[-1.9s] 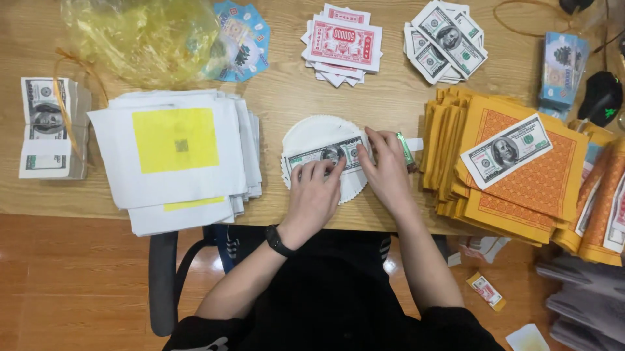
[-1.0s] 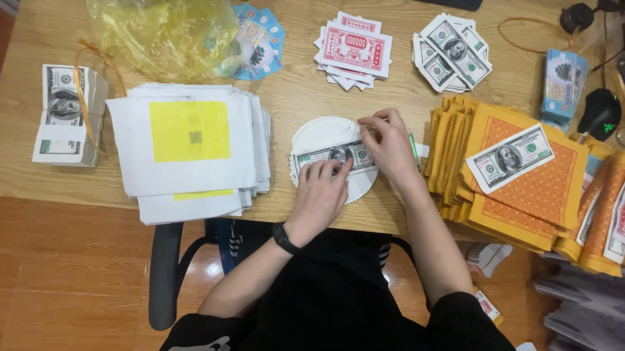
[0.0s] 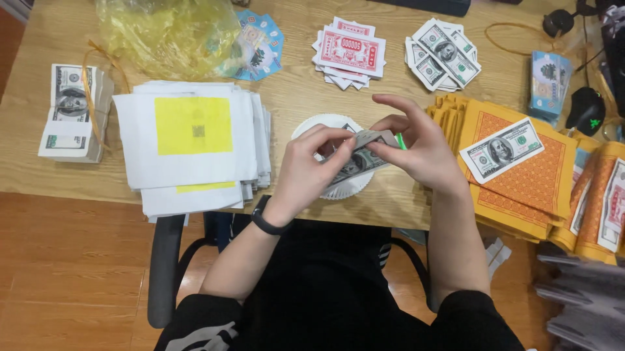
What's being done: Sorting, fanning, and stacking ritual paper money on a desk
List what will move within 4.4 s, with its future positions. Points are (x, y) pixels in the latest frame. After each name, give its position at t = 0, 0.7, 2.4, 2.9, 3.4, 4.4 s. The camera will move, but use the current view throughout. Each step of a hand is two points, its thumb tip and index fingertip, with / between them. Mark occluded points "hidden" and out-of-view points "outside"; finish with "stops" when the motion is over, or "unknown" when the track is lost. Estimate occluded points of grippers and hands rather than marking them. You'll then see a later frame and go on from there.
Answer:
thin bunch of paper dollars: (355, 156) (358, 161) hidden hidden (450, 49) (450, 49)
left hand: (352, 144)/(355, 138) (369, 182)/(385, 160) (324, 154)/(340, 156) (289, 94)/(324, 85) (282, 109)/(324, 92) (346, 180)/(340, 159)
right hand: (371, 152)/(374, 93) (372, 154)/(372, 114) unknown

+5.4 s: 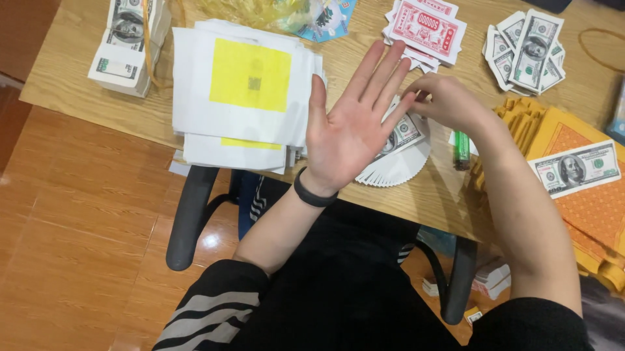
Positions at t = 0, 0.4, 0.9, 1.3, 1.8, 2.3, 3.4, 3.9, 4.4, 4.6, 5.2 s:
thin bunch of paper dollars: (398, 135) (381, 137) (381, 138) (380, 137) (382, 137) (403, 140) (424, 148) (567, 45) (538, 50) stops
thin bunch of paper dollars: hidden hidden hidden hidden hidden hidden (399, 128) (400, 134) (391, 132) (388, 133) (384, 133)
left hand: (320, 76)/(384, 45) (404, 182)/(404, 168) (402, 182)/(402, 169) (402, 183)/(401, 169) (405, 182)/(401, 167) (409, 150)/(407, 110) (420, 157)/(435, 149) (413, 169)/(423, 161) (399, 163)/(404, 152) (396, 165)/(401, 154) (389, 164)/(396, 156)
right hand: (409, 105)/(405, 102) (419, 105)/(407, 98) (421, 100)/(406, 93) (414, 101)/(398, 92) (408, 101)/(405, 102) (433, 135)/(418, 93) (473, 120)/(465, 113) (610, 49)/(615, 50) (549, 26)/(546, 30) (455, 76)/(440, 79) (425, 99)/(408, 96)

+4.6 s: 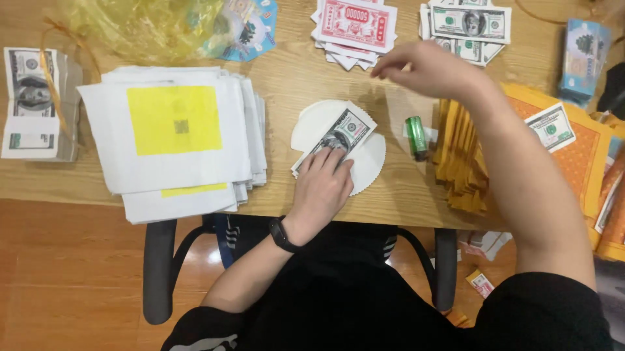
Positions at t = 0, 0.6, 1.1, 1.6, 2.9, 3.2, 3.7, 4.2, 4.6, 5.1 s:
fanned stack of paper dollars: (338, 147) (334, 147) (334, 146) (334, 147) (328, 139) (328, 139) (328, 139) (345, 130) (348, 135) (340, 150)
thin bunch of paper dollars: (335, 142) (330, 142) (331, 142) (330, 142) (354, 136) (355, 153) (480, 11) (466, 22) stops
left hand: (349, 174)/(352, 162) (342, 174)/(348, 164) (343, 174)/(349, 162) (343, 175)/(349, 163) (363, 166)/(385, 125) (366, 170)/(386, 155) (341, 160)/(351, 126) (341, 166)/(353, 151) (345, 169)/(351, 155) (346, 183)/(346, 158)
right hand: (386, 72)/(374, 76) (364, 100)/(347, 99) (358, 103)/(343, 101) (350, 109)/(338, 102) (400, 112)/(379, 89) (370, 122)/(357, 86) outside outside (483, 40)/(474, 28) (368, 165)/(384, 144)

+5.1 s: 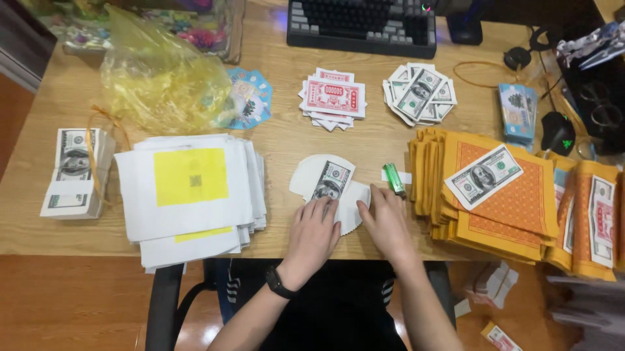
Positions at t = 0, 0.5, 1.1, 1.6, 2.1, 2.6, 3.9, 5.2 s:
fanned stack of paper dollars: (330, 193) (328, 190) (348, 184) (377, 184) (364, 190) (343, 202) (338, 204) (339, 204)
thin bunch of paper dollars: (329, 188) (327, 188) (346, 191) (372, 194) (363, 200) (342, 202) (340, 206) (345, 204)
left hand: (338, 223)/(337, 201) (347, 227)/(338, 201) (335, 191)/(318, 182) (348, 172)/(350, 165) (352, 192)/(353, 174) (339, 219)/(347, 213) (342, 221)/(337, 190) (343, 214)/(327, 177)
right hand: (356, 206)/(368, 188) (336, 191)/(353, 170) (356, 194)/(362, 177) (368, 189)/(378, 162) (358, 199)/(368, 175) (350, 196)/(366, 182) (354, 199)/(351, 194) (355, 198)/(351, 163)

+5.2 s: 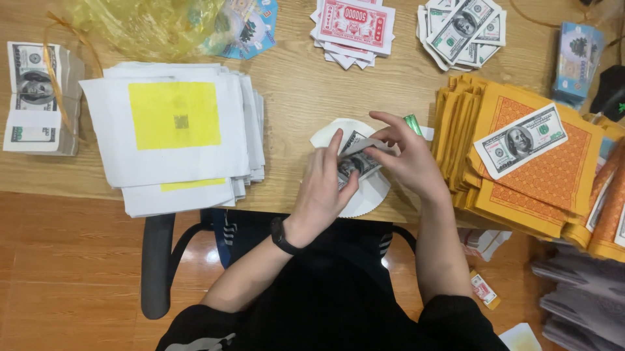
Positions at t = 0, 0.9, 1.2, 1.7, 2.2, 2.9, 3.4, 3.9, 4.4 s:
fanned stack of paper dollars: (353, 170) (365, 200) stops
thin bunch of paper dollars: (356, 162) (357, 175) (358, 175) (356, 171) (355, 178) (379, 129) (353, 94) (500, 3) (473, 26)
left hand: (352, 173)/(339, 129) (346, 135)/(350, 128) (350, 136)/(353, 127) (349, 133)/(350, 124) (353, 139)/(358, 136) (358, 149)/(364, 124) (335, 112)/(330, 94) (348, 157)/(346, 132) (361, 166)/(364, 145)
right hand: (368, 155)/(370, 113) (364, 158)/(367, 140) (363, 159)/(366, 140) (363, 157)/(366, 138) (363, 162)/(364, 143) (382, 133)/(391, 107) (392, 106)/(398, 101) (528, 8)/(535, 12) (502, 34)/(511, 44)

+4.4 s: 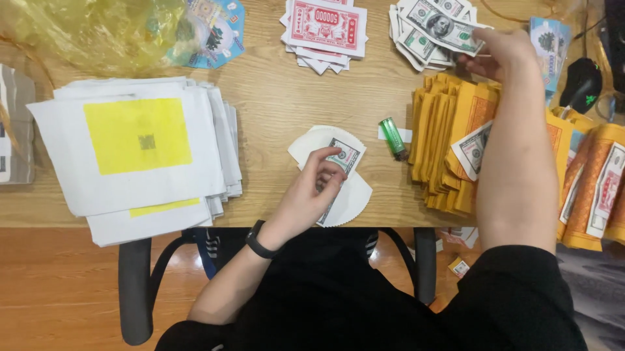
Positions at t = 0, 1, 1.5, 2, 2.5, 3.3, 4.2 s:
thin bunch of paper dollars: (444, 26) (427, 34) stops
left hand: (339, 177)/(341, 155) (326, 194)/(334, 181) (327, 193)/(335, 181) (327, 193)/(325, 155) (327, 194)/(325, 155) (327, 193)/(321, 150) (327, 194)/(327, 159)
right hand: (473, 34)/(482, 42) (340, 137)/(328, 127) (342, 142)/(336, 136) (340, 142)/(329, 134) (336, 140)/(325, 132) (340, 162)/(339, 156) (328, 135)/(323, 130)

